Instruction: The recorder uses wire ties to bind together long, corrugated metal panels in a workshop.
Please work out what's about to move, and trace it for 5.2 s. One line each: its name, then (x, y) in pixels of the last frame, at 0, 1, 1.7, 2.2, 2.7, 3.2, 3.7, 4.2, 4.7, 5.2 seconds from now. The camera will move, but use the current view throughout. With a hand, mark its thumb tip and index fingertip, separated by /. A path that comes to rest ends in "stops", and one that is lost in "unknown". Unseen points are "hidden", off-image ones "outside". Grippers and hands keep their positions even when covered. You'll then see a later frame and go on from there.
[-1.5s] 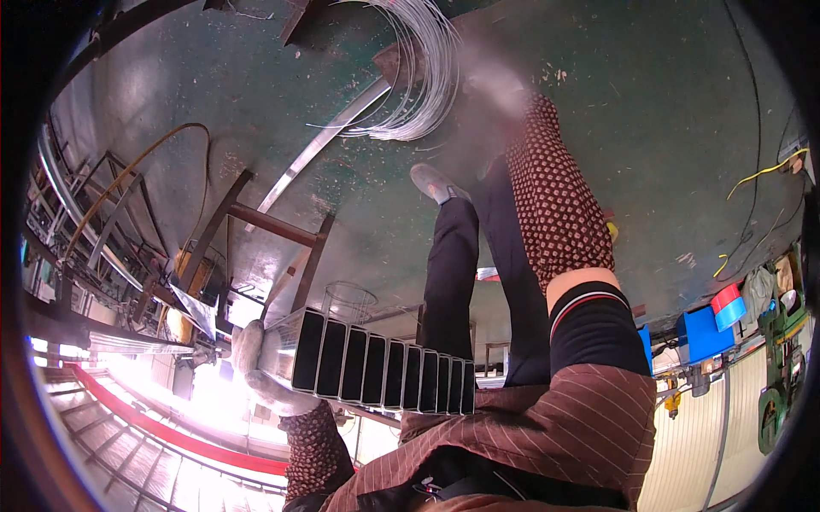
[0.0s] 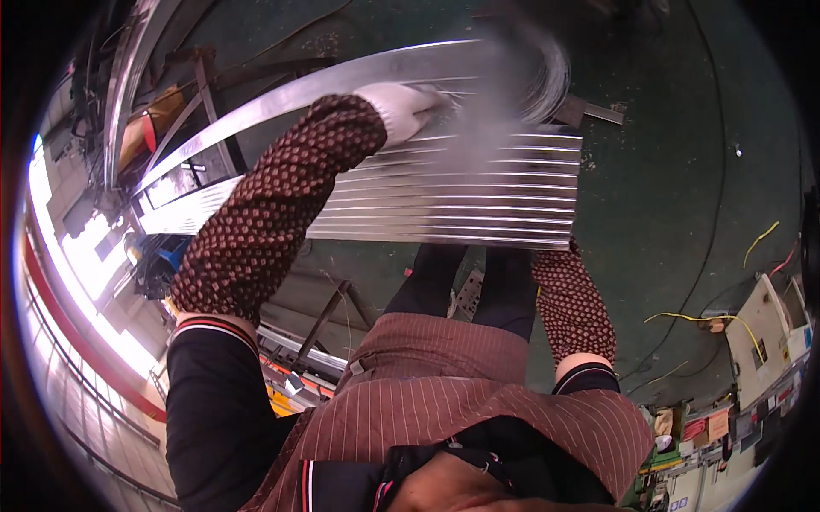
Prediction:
thin metal wire tie: (445, 97) (349, 202) (336, 223) (343, 220) (331, 236) (347, 222) (357, 217) hidden hidden hidden
metal wire-twisting hook tool: hidden hidden hidden hidden hidden hidden hidden hidden (555, 154) (594, 180)
left hand: (430, 116)/(443, 100) (367, 255)/(376, 247) (390, 237)/(394, 235) (381, 230)/(387, 235) (369, 268)/(361, 249) (380, 235)/(375, 247) (378, 242)/(393, 254) (351, 268)/(353, 263) (354, 248)/(356, 246) (314, 282)/(304, 285)
right hand: (507, 173)/(507, 167) (387, 271)/(387, 265) (349, 240)/(378, 223) (338, 167)/(384, 132) (327, 169)/(373, 141) (328, 169)/(374, 136) (322, 172)/(365, 130) (652, 296)/(647, 247) (549, 183)/(550, 186) (534, 148)/(541, 155)

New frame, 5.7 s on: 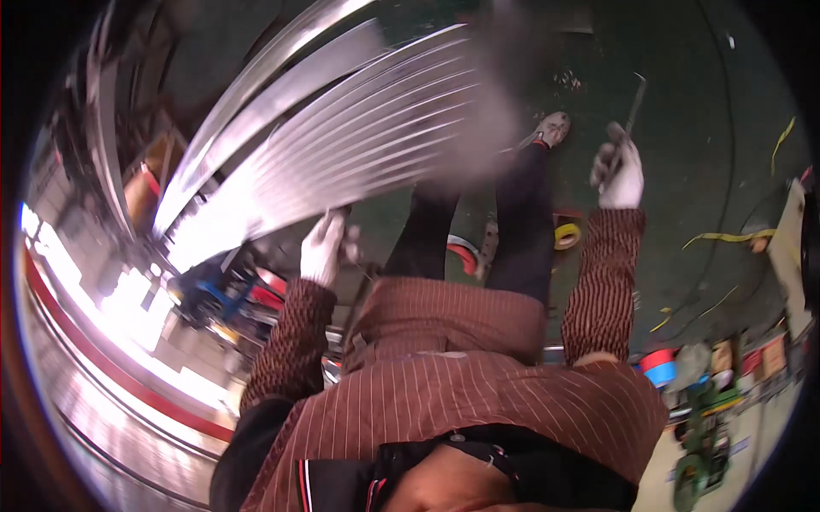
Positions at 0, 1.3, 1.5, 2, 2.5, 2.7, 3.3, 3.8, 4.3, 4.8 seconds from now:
thin metal wire tie: hidden (295, 227) (295, 227) (295, 227) (295, 227) (295, 227) (330, 187) (337, 180) (317, 277) (314, 270)
metal wire-twisting hook tool: (632, 118) hidden hidden hidden hidden hidden hidden (323, 191) (286, 281) hidden
left hand: (338, 216)/(346, 213) (323, 189)/(322, 178) (322, 187)/(320, 172) (218, 201)/(225, 154) (359, 181)/(363, 138) (364, 180)/(371, 140) (367, 174)/(374, 143) (371, 166)/(377, 132) (371, 163)/(375, 125) (375, 159)/(377, 125)
right hand: (616, 139)/(605, 129) (419, 201)/(429, 182) (420, 194)/(427, 175) (403, 179)/(410, 147) (386, 172)/(386, 142) (376, 161)/(370, 135) (329, 165)/(343, 159) (293, 202)/(289, 204) (248, 288)/(265, 282) (336, 208)/(337, 182)

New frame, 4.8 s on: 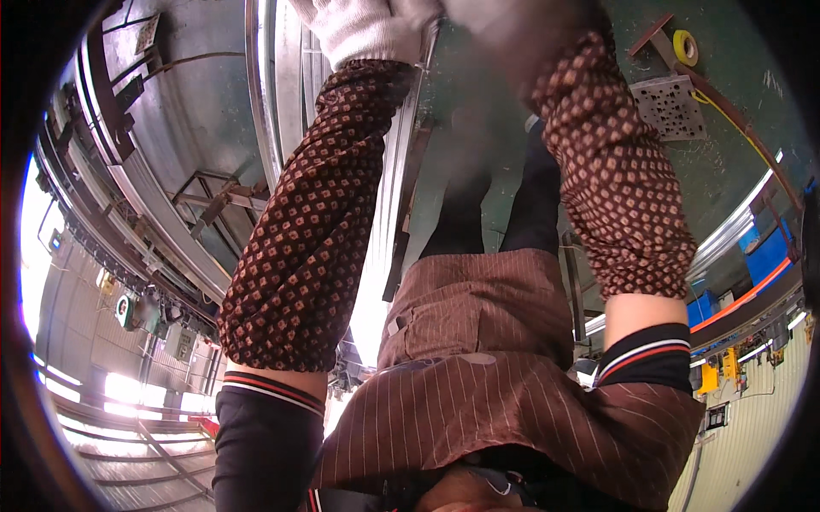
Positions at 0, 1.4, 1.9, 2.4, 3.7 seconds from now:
metal wire-twisting hook tool: hidden (433, 60) (437, 74) (522, 121) (598, 147)
right hand: outside (436, 34)/(437, 47) (455, 95)/(479, 85) (496, 108)/(471, 110) (589, 97)/(553, 121)

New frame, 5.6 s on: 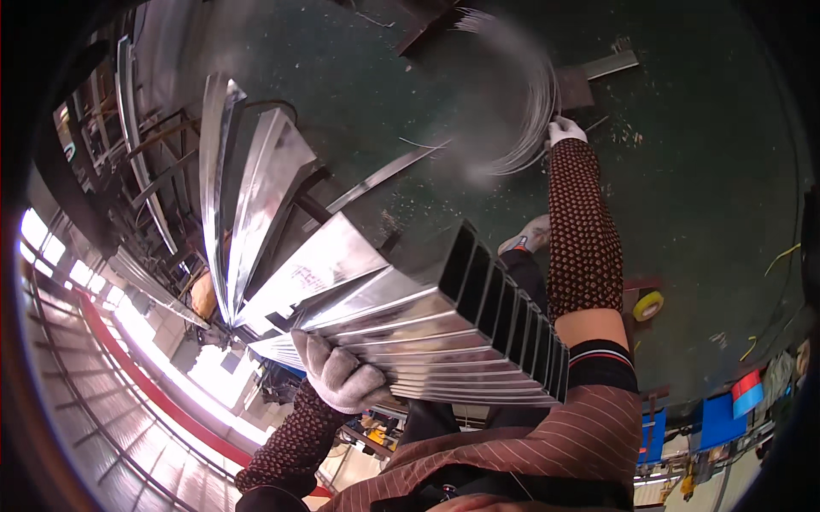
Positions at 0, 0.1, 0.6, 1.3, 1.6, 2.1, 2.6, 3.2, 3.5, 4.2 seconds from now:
metal wire-twisting hook tool: (589, 127) (591, 123) (534, 231) (362, 451) hidden hidden hidden hidden hidden hidden
thin metal wire tie: (555, 96) (570, 88) (594, 102) (314, 482) (291, 452) (278, 430) (265, 426) (260, 417) (263, 419) (266, 404)
left hand: (391, 384)/(369, 372) (392, 378)/(366, 368) (393, 386)/(375, 362) (281, 485)/(287, 469) (305, 458)/(299, 445) (301, 448)/(296, 443) (277, 431)/(273, 428) (267, 415)/(263, 413) (272, 416)/(269, 414) (273, 405)/(271, 404)
right hand: (551, 125)/(558, 122) (560, 125)/(560, 122) (568, 217)/(558, 202) (370, 464)/(363, 452) (326, 442)/(323, 436) (304, 436)/(300, 428) (253, 423)/(255, 416) (250, 420)/(242, 411) (255, 424)/(246, 417) (258, 403)/(259, 401)

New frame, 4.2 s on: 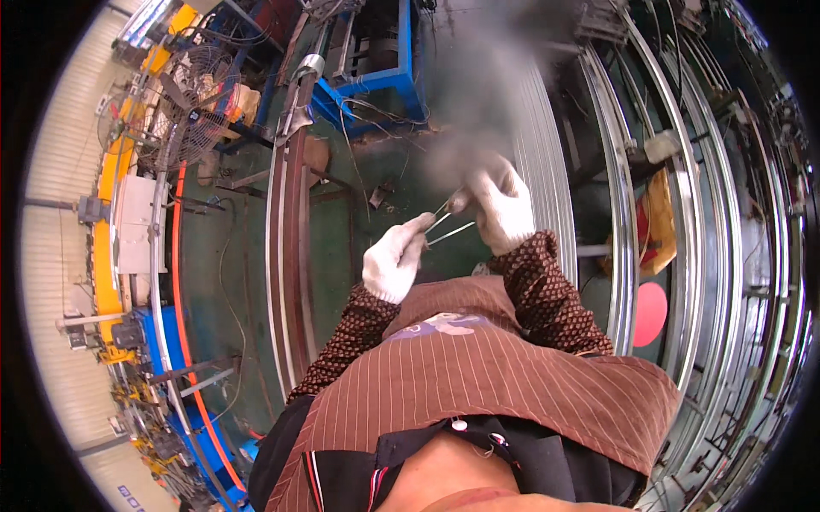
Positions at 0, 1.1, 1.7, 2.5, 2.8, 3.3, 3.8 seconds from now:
thin metal wire tie: (448, 225) (553, 90) (493, 79) (527, 124) (518, 122) (529, 125) (540, 128)
left hand: (420, 239)/(428, 219) (521, 84)/(536, 84) (554, 110)/(555, 122) (506, 110)/(508, 112) (506, 121)/(507, 121) (504, 133)/(504, 131) (515, 128)/(507, 132)
right hand: (472, 170)/(468, 151) (604, 178)/(596, 192) (513, 170)/(520, 179) (482, 126)/(484, 129) (498, 118)/(499, 124) (520, 111)/(511, 117) (546, 113)/(553, 133)

